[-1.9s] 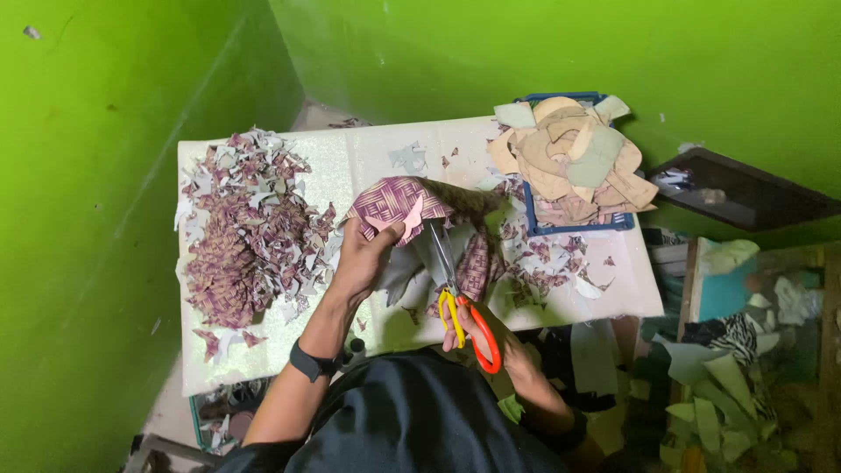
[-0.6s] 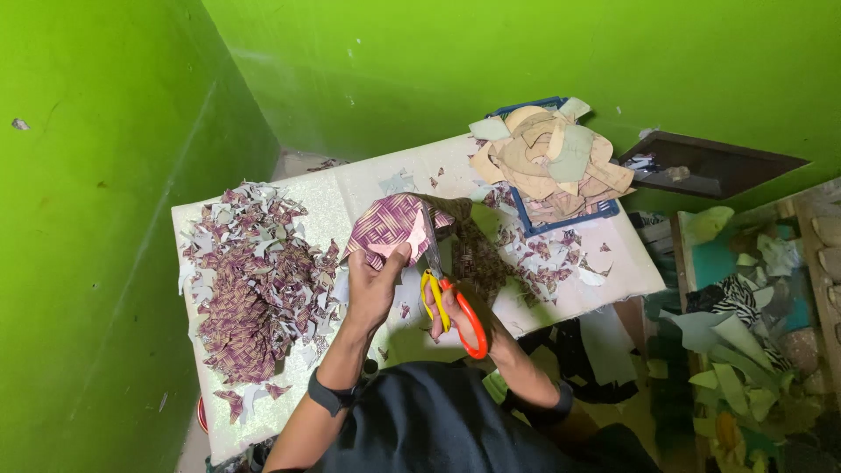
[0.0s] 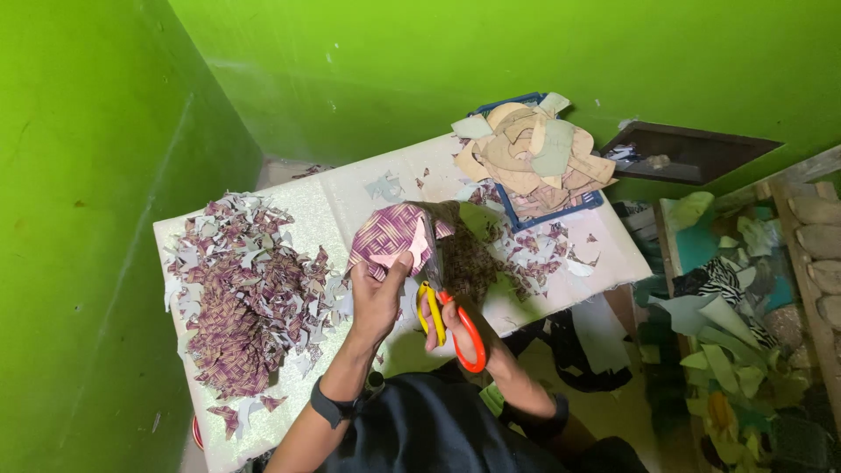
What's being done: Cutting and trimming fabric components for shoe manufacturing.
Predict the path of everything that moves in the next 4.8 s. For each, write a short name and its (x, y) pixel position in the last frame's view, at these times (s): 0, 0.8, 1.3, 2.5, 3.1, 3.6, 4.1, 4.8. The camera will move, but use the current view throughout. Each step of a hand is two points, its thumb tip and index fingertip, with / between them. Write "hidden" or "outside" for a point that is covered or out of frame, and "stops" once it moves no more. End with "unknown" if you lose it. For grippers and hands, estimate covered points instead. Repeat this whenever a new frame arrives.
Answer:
scissors with orange and yellow handles: (438, 289) (430, 291) (431, 287) (463, 302) (476, 319) (481, 334) stops
pink template with patterned fabric piece: (411, 251) (396, 251) (404, 252) (397, 258) (400, 288) (396, 310) stops
long purple patterned fabric strip: (453, 243) (442, 245) (445, 247) (440, 245) (442, 260) (434, 267) stops
left hand: (408, 258)/(409, 266) (390, 254)/(393, 263) (400, 256)/(403, 265) (389, 261)/(390, 238) (395, 292)/(405, 271) (387, 309)/(402, 295) (387, 314)/(399, 303) (395, 322)/(409, 309)
right hand: (453, 307)/(426, 317) (433, 309)/(419, 319) (435, 308)/(423, 318) (475, 323)/(471, 333) (503, 345)/(479, 343) (502, 358)/(496, 350) (493, 345)/(505, 349) (492, 381)/(488, 346)

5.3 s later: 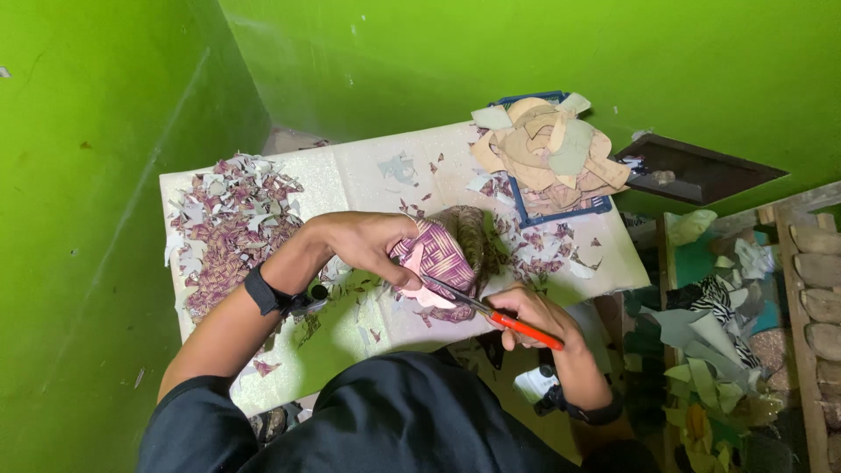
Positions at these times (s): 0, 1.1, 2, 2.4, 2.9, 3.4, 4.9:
scissors with orange and yellow handles: (486, 311) (486, 300) (486, 290) (486, 291) (489, 298) (483, 301) (470, 250)
pink template with patterned fabric piece: (418, 284) (441, 279) (468, 271) (471, 273) (460, 282) (439, 293) (403, 225)
long purple patterned fabric strip: (456, 246) (465, 241) (474, 236) (475, 237) (472, 243) (464, 246) (432, 263)
left hand: (414, 290)/(427, 280) (440, 288)/(458, 268) (465, 278)/(478, 247) (468, 282)/(480, 248) (454, 293)/(466, 273) (432, 303)/(465, 275) (408, 233)/(395, 187)
right hand: (497, 320)/(501, 328) (512, 340)/(488, 318) (508, 328)/(484, 319) (515, 327)/(480, 317) (525, 334)/(477, 320) (501, 336)/(489, 324) (439, 272)/(449, 254)

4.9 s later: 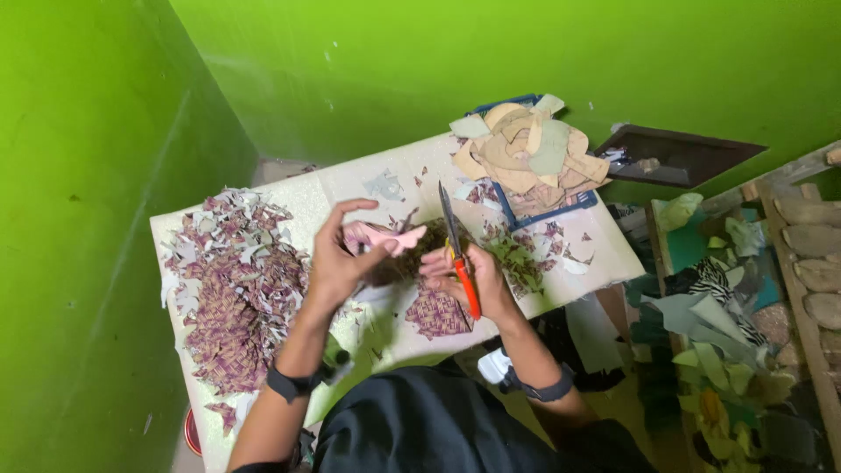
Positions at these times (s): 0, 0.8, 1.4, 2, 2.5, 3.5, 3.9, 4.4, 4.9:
scissors with orange and yellow handles: (457, 256) (470, 243) (473, 247) (475, 246) (472, 245) (458, 274) (457, 262) stops
pink template with patterned fabric piece: (386, 239) (418, 257) (426, 266) (432, 269) (427, 254) (377, 142) (404, 169) (411, 185) (413, 184)
left hand: (392, 246)/(374, 203) (411, 259)/(413, 245) (420, 266)/(424, 260) (428, 277)/(426, 271) (429, 274)/(425, 258) (398, 158)/(372, 134) (417, 181)/(393, 165) (427, 198)/(401, 182) (428, 199)/(404, 181)
right hand: (428, 281)/(438, 262) (435, 263)/(455, 252) (439, 268)/(457, 257) (443, 265)/(461, 258) (442, 260)/(461, 251) (453, 292)/(443, 282) (458, 289)/(435, 275) (463, 287)/(439, 268) (453, 287)/(447, 278)

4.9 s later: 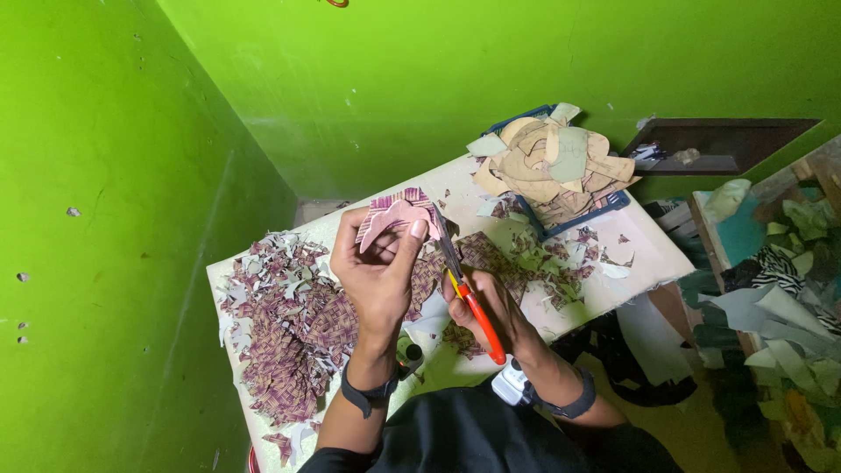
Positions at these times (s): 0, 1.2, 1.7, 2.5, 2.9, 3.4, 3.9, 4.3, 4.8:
scissors with orange and yellow handles: (460, 280) (470, 285) (475, 291) (480, 297) (477, 295) (475, 292) (478, 296) (518, 270) (529, 270)
pink template with patterned fabric piece: (399, 214) (411, 225) (420, 232) (423, 243) (419, 243) (430, 244) (433, 255) (440, 265) (455, 269)
left hand: (416, 226)/(391, 213) (429, 239)/(410, 222) (440, 250)/(430, 225) (440, 265)/(425, 242) (438, 263)/(428, 240) (449, 265)/(437, 242) (449, 279)/(441, 258) (450, 293)/(450, 273) (462, 290)/(458, 271)
right hand: (452, 309)/(452, 300) (473, 321)/(468, 317) (483, 327)/(463, 312) (484, 327)/(480, 316) (483, 328)/(480, 320) (487, 330)/(472, 322) (483, 330)/(472, 321) (477, 301)/(486, 291) (474, 283)/(500, 282)

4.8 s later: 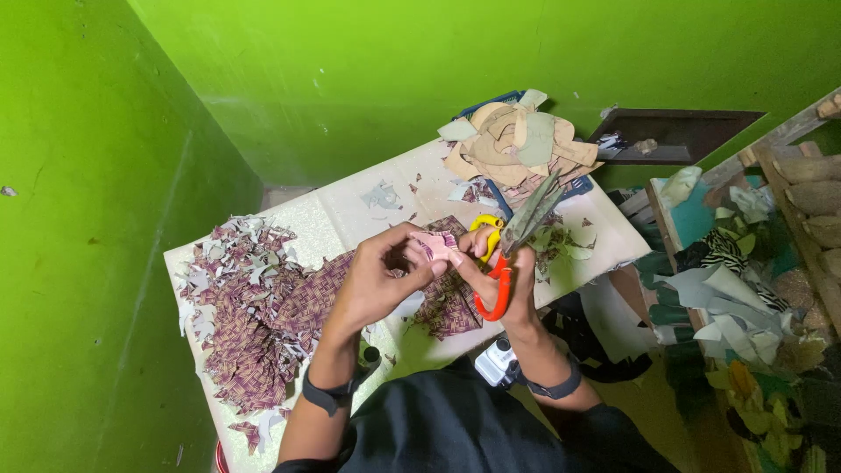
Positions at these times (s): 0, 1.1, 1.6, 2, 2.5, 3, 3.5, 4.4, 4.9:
scissors with orange and yellow handles: (507, 244) (570, 191) (581, 155) (572, 178) (574, 175) (558, 184) (560, 179) (588, 135) (592, 125)
pink template with patterned fabric piece: (435, 246) (507, 195) (533, 158) (541, 115) (551, 120) (549, 117) (559, 123) (549, 156) (548, 156)
left hand: (443, 266)/(438, 247) (505, 195)/(500, 186) (535, 162)/(522, 159) (548, 122)/(534, 115) (558, 127)/(544, 120) (556, 125)/(540, 120) (567, 133)/(550, 126) (544, 159)/(528, 144) (555, 173)/(553, 154)
right hand: (454, 259)/(480, 257) (526, 203)/(538, 198) (548, 172)/(560, 165) (590, 188)/(550, 199) (592, 190)/(545, 200) (578, 203)/(561, 218) (581, 194)/(551, 210) (551, 159)/(570, 145) (554, 155)/(570, 135)

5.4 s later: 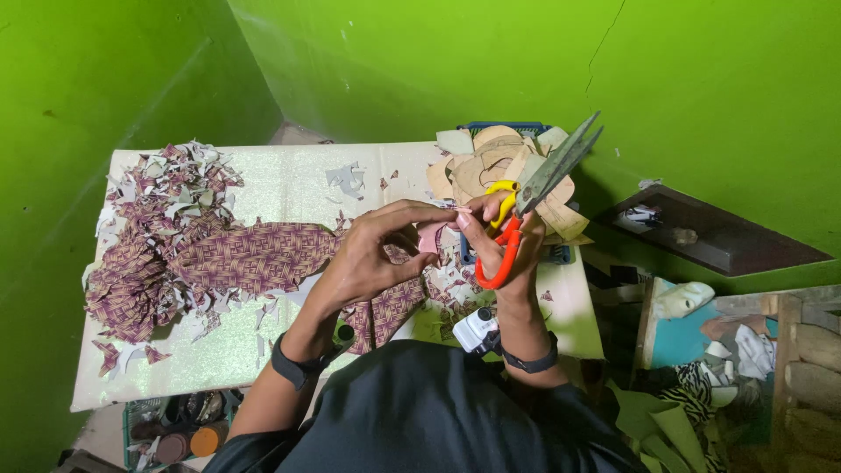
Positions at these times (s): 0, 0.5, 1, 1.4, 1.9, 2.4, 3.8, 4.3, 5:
scissors with orange and yellow handles: (518, 209) (506, 226) (448, 265) (446, 265) (445, 261) (446, 258) (445, 254) (447, 251) (448, 246)
pink template with patterned fabric piece: (435, 229) (419, 207) (400, 192) (400, 193) (393, 188) (400, 195) (395, 192) (406, 192) (409, 191)
left hand: (433, 260)/(450, 212) (421, 236)/(430, 184) (402, 222)/(406, 165) (408, 223)/(409, 168) (406, 221)/(402, 154) (413, 227)/(410, 163) (400, 198)/(399, 199) (413, 202)/(409, 207) (419, 204)/(413, 216)
right hand: (467, 217)/(487, 213) (467, 232)/(480, 229) (443, 289)/(448, 280) (442, 290)/(441, 279) (436, 280)/(442, 284) (447, 289)/(449, 284) (428, 279)/(449, 271) (426, 271)/(443, 263) (420, 253)/(442, 248)

